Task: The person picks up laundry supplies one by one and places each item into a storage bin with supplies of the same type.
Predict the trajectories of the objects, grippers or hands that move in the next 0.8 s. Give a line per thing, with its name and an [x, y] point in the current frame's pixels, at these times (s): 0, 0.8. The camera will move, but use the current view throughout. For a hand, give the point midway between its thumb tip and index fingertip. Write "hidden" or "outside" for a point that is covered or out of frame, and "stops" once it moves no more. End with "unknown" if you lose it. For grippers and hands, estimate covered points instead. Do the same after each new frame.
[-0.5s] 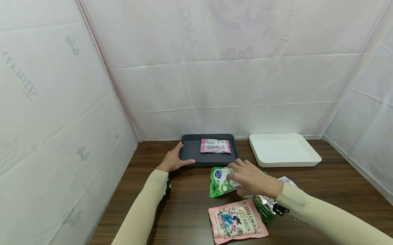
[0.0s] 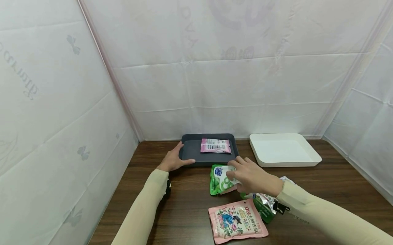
green and white detergent pouch: [227, 179] [226, 171]
right hand: [229, 184] [230, 175]

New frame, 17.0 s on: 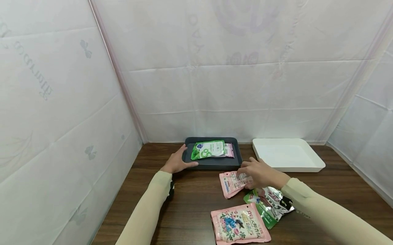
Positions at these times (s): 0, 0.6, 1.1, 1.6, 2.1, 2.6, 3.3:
small pink pouch with printed text: [236, 182] [237, 183] [237, 183] [239, 183] [238, 182] [236, 179] [234, 175]
right hand: [237, 183] [238, 183] [239, 183] [240, 182] [240, 181] [239, 179] [236, 173]

